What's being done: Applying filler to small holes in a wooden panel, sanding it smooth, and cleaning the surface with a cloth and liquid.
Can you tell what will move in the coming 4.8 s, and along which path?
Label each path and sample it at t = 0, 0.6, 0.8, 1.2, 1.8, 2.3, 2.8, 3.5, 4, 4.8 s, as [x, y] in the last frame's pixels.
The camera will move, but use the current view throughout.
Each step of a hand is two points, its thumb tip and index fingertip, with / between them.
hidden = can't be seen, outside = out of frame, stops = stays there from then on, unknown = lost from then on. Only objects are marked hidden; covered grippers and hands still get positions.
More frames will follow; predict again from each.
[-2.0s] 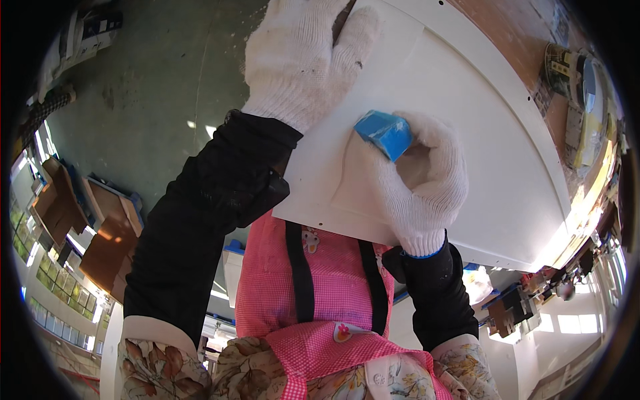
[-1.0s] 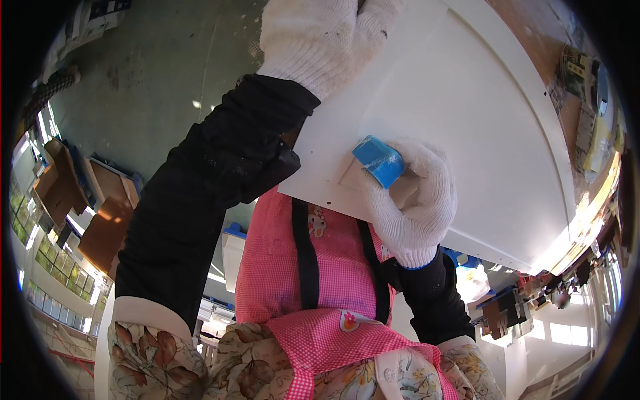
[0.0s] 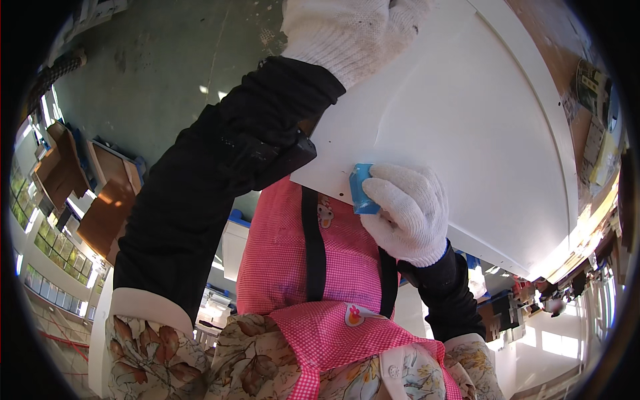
small blue sanding block: [363, 189] [408, 132] [399, 156] [528, 92] [536, 110] [532, 108] [533, 108] [530, 103] [528, 100] [524, 96]
left hand: outside outside outside outside [498, 34]/outside [438, 163]/[470, 87] [374, 284]/[392, 246] [456, 12]/outside [421, 22]/outside [335, 142]/[354, 72]
right hand: [368, 207]/[369, 181] [391, 158]/[408, 129] [395, 163]/[412, 136] [512, 102]/[531, 90] [530, 114]/[545, 106] [527, 113]/[544, 104] [528, 114]/[544, 104] [525, 110]/[540, 99] [521, 107]/[536, 94] [518, 104]/[535, 92]

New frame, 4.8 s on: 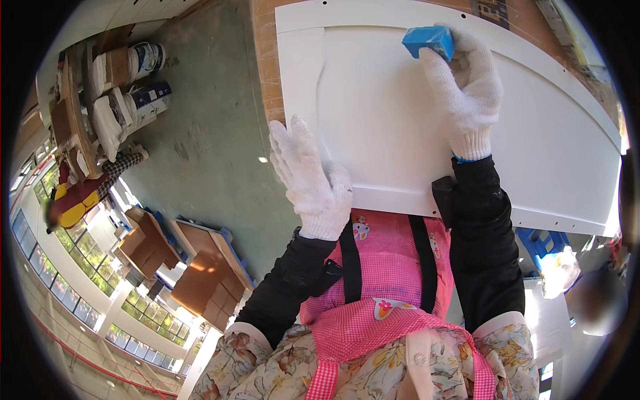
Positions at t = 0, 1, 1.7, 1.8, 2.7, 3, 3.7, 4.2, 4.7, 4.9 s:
small blue sanding block: [428, 42] [386, 184] [355, 198] [359, 200] [347, 201] [344, 199] [345, 202] [350, 202] [348, 202] [345, 199]
left hand: [323, 167]/[297, 119] [298, 183]/[301, 152] [302, 153]/[290, 126] [319, 160]/[295, 125] [286, 127]/[287, 149] [285, 124]/[283, 148] [288, 125]/[285, 148] [285, 126]/[284, 147] stops
right hand: [425, 55]/[438, 30] [382, 194]/[390, 165] [345, 215]/[354, 183] [348, 219]/[356, 185] [337, 221]/[346, 193] stops

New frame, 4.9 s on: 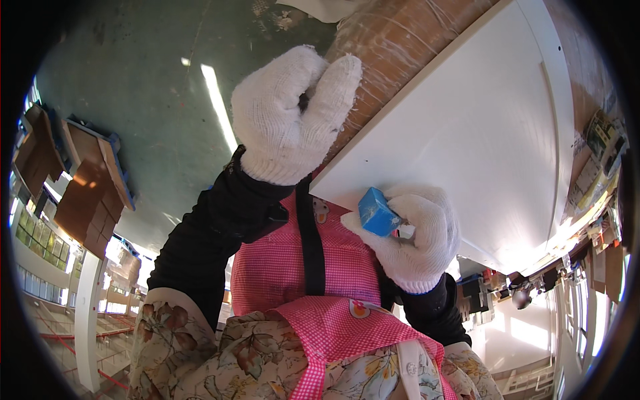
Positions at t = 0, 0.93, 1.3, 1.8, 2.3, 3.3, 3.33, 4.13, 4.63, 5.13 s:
small blue sanding block: [378, 212] [373, 213] [459, 222] [500, 240] [496, 238] [489, 233] [488, 232] [489, 227] [499, 233] [499, 229]
left hand: [358, 66]/[323, 96] [356, 66]/[322, 94] [345, 59]/[319, 85] [383, 187]/[383, 112] [386, 173]/[404, 52] unknown
right hand: [345, 230]/[388, 209] [344, 233]/[386, 207] [445, 239]/[464, 212] [519, 258]/[500, 226] [515, 258]/[490, 224] [512, 252]/[472, 209] [512, 250]/[471, 207] [509, 250]/[469, 203] [516, 247]/[488, 218] [520, 241]/[488, 213]

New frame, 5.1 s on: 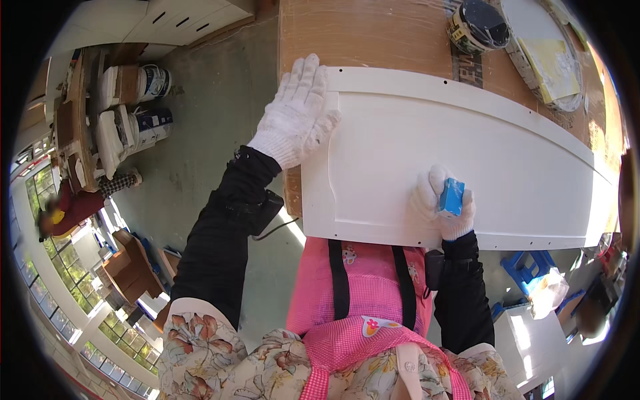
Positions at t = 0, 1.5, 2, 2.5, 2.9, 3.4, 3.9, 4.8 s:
small blue sanding block: [452, 196] [504, 243] [498, 252] [521, 310] [531, 299] [536, 311] [541, 318] [427, 321]
left hand: [334, 113]/[321, 67] [425, 262]/[453, 239] [400, 252]/[421, 233] [497, 278]/[505, 272] [444, 255]/[471, 233] [524, 250]/[549, 229] [539, 245]/[555, 229] [332, 250]/[334, 224]
right hand: [476, 189]/[440, 193] [523, 244]/[503, 236] [518, 257]/[496, 248] [535, 316]/[520, 307] [545, 304]/[529, 293] [546, 318]/[534, 305] [548, 325]/[540, 313] [442, 332]/[423, 309]

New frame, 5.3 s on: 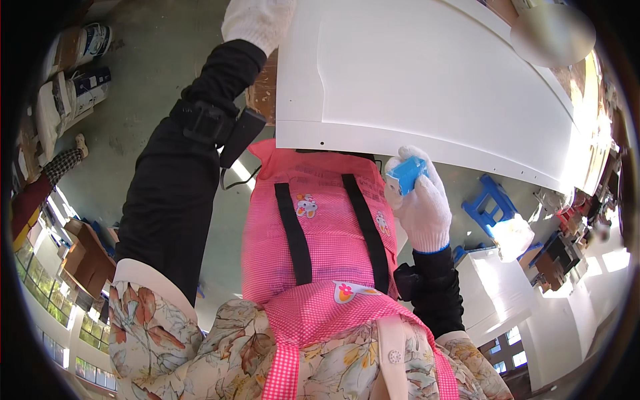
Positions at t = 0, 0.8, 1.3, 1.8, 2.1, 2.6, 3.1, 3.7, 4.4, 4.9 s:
small blue sanding block: [407, 175] [411, 152] [361, 141] [402, 149] [425, 150] [476, 155] [497, 166] [529, 176] [384, 162] [371, 161]
right hand: [423, 177]/[401, 152] [393, 161]/[421, 137] [345, 153]/[368, 126] [384, 159]/[406, 138] [407, 155]/[431, 138] [455, 153]/[478, 147] [484, 160]/[499, 160] [525, 169]/[530, 175] [376, 170]/[402, 141] [380, 157]/[357, 141]

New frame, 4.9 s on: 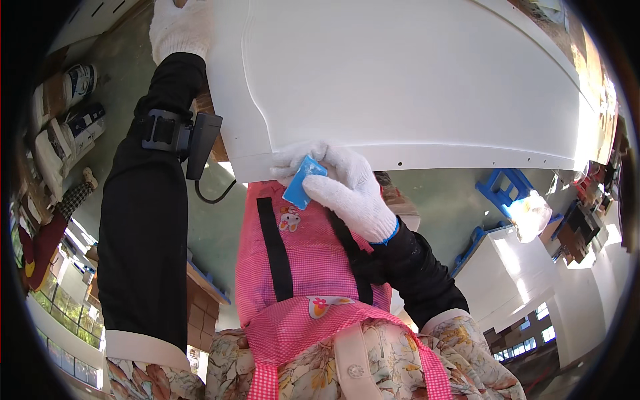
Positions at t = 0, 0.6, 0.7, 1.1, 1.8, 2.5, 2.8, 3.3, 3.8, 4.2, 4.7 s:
small blue sanding block: [305, 181] [549, 161] [538, 162] [551, 158] [533, 154] [552, 160] [573, 163] [585, 167] stops
left hand: outside outside/[145, 11] [152, 4]/[125, 18] [410, 16]/[450, 3] [411, 16]/outside [390, 16]/[413, 0] [486, 61]/[499, 44] [549, 94]/[558, 91] [544, 92]/[546, 80] stops
right hand: [308, 177]/[291, 159] [555, 166]/[549, 149] [545, 165]/[536, 144] [560, 161]/[550, 145] [525, 156]/[543, 140] [549, 162]/[562, 153] [568, 160]/[574, 157] [579, 162]/[585, 163] [583, 165]/[587, 162] stops

